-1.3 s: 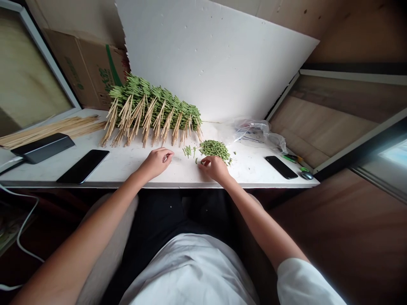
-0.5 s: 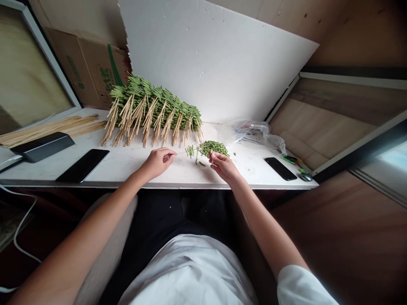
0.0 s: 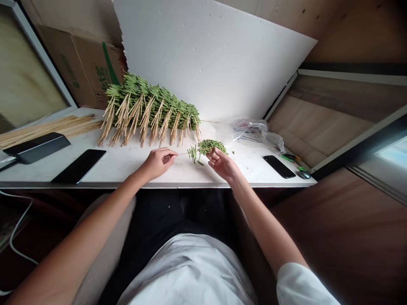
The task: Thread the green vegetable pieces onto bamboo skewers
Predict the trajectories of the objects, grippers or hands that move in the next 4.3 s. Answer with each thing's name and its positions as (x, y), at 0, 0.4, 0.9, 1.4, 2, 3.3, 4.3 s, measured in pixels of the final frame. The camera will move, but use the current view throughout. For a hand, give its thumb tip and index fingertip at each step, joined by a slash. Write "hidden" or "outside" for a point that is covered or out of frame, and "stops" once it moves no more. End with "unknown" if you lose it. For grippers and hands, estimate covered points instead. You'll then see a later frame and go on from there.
bamboo skewer with green pieces: (190, 152) (191, 152) (192, 153) (193, 154) (194, 154) (183, 148) (187, 148)
green vegetable piece: (200, 163) (200, 163) (200, 163) (200, 163) (200, 163) (202, 163) (214, 152)
left hand: (176, 156)/(178, 157) (177, 156)/(179, 157) (176, 157)/(180, 157) (176, 157)/(181, 158) (177, 157)/(182, 158) (169, 151)/(172, 152) (173, 152)/(175, 152)
right hand: (215, 149)/(214, 149) (214, 149)/(214, 149) (214, 149)/(213, 151) (215, 150)/(214, 151) (211, 152)/(211, 153) (207, 163)/(202, 162) (216, 149)/(215, 149)

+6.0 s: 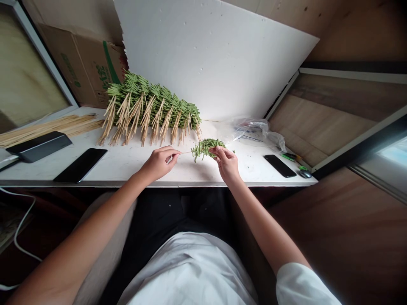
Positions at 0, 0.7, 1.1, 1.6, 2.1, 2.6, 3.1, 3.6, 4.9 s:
bamboo skewer with green pieces: (194, 152) (197, 151) (195, 150) (185, 147) (182, 144) (182, 146) (180, 145) (179, 146) (194, 150)
left hand: (177, 155)/(182, 155) (180, 156)/(185, 157) (179, 155)/(182, 155) (171, 151)/(174, 152) (168, 149)/(171, 149) (168, 150)/(171, 150) (166, 150)/(169, 149) (165, 150)/(168, 151) (178, 154)/(182, 153)
right hand: (217, 146)/(214, 148) (212, 149)/(211, 150) (215, 146)/(211, 148) (202, 159)/(200, 160) (197, 159)/(194, 158) (195, 157)/(195, 158) (220, 137)/(219, 138) unknown

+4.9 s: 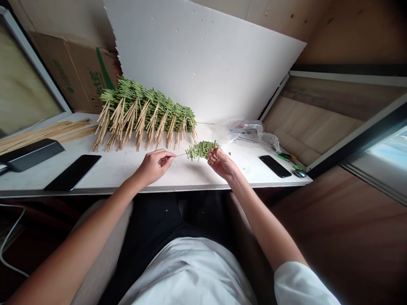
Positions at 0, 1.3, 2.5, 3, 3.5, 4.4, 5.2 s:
bamboo skewer with green pieces: (189, 153) (190, 155) (191, 155) (192, 156) (192, 156) (182, 150) (174, 146)
small bunch of green vegetable pieces: (214, 147) (209, 150) (210, 149) (208, 152) (206, 155) hidden hidden
left hand: (173, 158)/(176, 157) (172, 159)/(178, 159) (175, 160)/(179, 161) (175, 162)/(180, 162) (175, 163)/(182, 161) (167, 155)/(171, 154) (159, 152)/(163, 152)
right hand: (214, 146)/(213, 150) (211, 149)/(209, 150) (212, 149)/(212, 149) (211, 150)/(211, 150) (211, 151)/(211, 152) (214, 147)/(210, 150) (203, 147)/(201, 148)

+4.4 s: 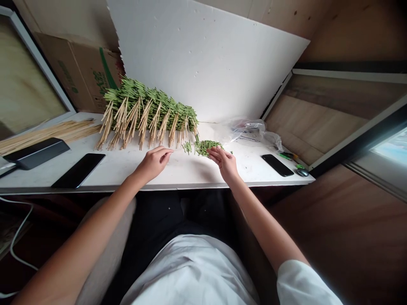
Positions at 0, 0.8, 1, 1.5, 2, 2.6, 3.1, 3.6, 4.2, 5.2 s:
bamboo skewer with green pieces: (185, 148) (177, 145) (176, 145) (178, 146) (189, 150) (191, 152) (191, 151) (191, 152) stops
small bunch of green vegetable pieces: hidden (203, 145) (201, 146) (208, 139) (214, 148) (211, 149) (211, 149) (211, 149) (212, 152) (210, 154)
left hand: (170, 154)/(174, 153) (162, 150)/(166, 151) (161, 150)/(166, 150) (163, 151)/(167, 151) (173, 155)/(177, 155) (176, 157)/(179, 157) (174, 157)/(179, 156) (174, 157)/(179, 157) stops
right hand: (217, 146)/(213, 149) (205, 146)/(203, 147) (203, 148)/(202, 148) (204, 132)/(205, 135) (216, 147)/(216, 141) (213, 148)/(214, 145) (214, 148)/(214, 147) (215, 147)/(213, 146) (214, 147)/(213, 147) (211, 150)/(210, 150)

